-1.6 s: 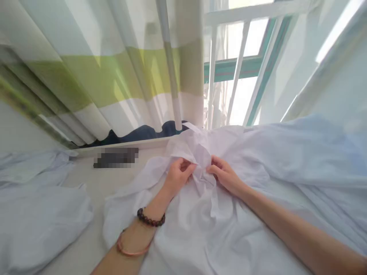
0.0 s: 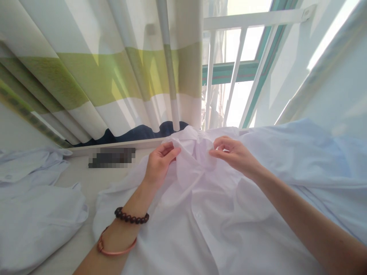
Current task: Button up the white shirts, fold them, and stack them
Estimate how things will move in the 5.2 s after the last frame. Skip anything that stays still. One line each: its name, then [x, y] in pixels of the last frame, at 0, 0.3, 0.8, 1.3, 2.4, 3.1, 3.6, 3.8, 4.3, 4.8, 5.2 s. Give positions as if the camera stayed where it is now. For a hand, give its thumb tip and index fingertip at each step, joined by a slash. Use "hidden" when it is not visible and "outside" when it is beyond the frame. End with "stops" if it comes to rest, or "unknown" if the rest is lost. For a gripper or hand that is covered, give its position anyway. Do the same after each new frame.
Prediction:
left hand: [181, 149]/[179, 144] [200, 167]/[194, 144] [201, 175]/[197, 166] [200, 172]/[198, 170] [202, 171]/[199, 176] [201, 173]/[198, 178] [202, 174]/[200, 180] stops
right hand: [210, 152]/[214, 154] [206, 162]/[206, 157] [206, 171]/[208, 172] [206, 170]/[209, 169] [203, 169]/[205, 170] [210, 171]/[206, 174] [206, 175]/[206, 174] [205, 173]/[204, 175] [205, 175]/[202, 175] [204, 173]/[204, 177] [204, 176]/[205, 180]

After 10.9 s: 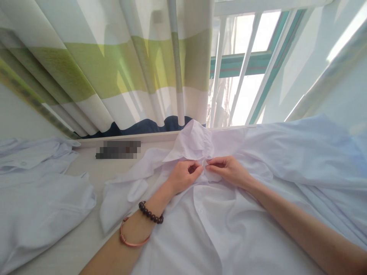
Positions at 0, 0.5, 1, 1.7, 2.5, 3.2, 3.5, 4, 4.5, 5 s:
left hand: [204, 167]/[201, 174] [204, 168]/[202, 175] [203, 167]/[200, 176] [204, 170]/[204, 177] [204, 169]/[204, 167] [205, 170]/[202, 172] [204, 169]/[200, 172] stops
right hand: [207, 167]/[205, 169] [206, 169]/[204, 166] [213, 165]/[204, 165] [207, 170]/[207, 175] [207, 166]/[208, 170] [207, 168]/[207, 171] [209, 165]/[212, 167] [206, 172]/[209, 173] stops

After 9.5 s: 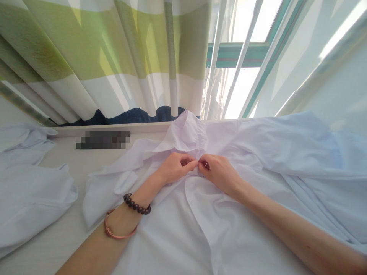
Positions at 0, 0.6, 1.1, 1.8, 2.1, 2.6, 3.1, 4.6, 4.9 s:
white button-up shirt: [197, 191] [196, 190] [196, 190] [197, 191] [196, 192] [197, 188] [199, 183] [198, 188] [196, 192]
left hand: [197, 163]/[198, 168] [195, 165]/[196, 167] [193, 163]/[191, 168] [195, 169]/[192, 172] [198, 161]/[194, 166] [170, 129]/[173, 138] [153, 114]/[153, 119] [169, 160]/[175, 143] [187, 158]/[186, 161]
right hand: [201, 164]/[201, 170] [200, 165]/[199, 170] [197, 163]/[197, 166] [198, 166]/[202, 176] [201, 159]/[206, 167] [206, 152]/[202, 138] [224, 134]/[222, 136] [217, 132]/[220, 141] [200, 151]/[205, 162]

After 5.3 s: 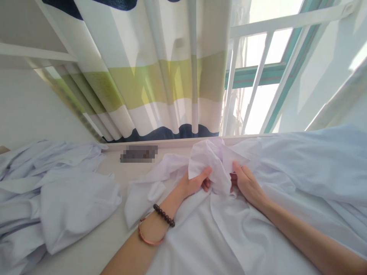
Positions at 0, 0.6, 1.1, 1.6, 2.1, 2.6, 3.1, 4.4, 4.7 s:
left hand: [212, 169]/[210, 184] [214, 176]/[213, 184] [208, 167]/[208, 173] [217, 177]/[218, 188] [217, 177]/[218, 187] [214, 174]/[213, 183] [220, 178]/[217, 187] [217, 173]/[219, 184] [217, 172]/[217, 182]
right hand: [230, 161]/[230, 174] [226, 166]/[227, 171] [226, 165]/[229, 169] [223, 180]/[225, 173] [221, 178]/[223, 175] [219, 180]/[220, 176] [220, 176]/[221, 176] [221, 175]/[220, 172] [222, 173]/[222, 169]

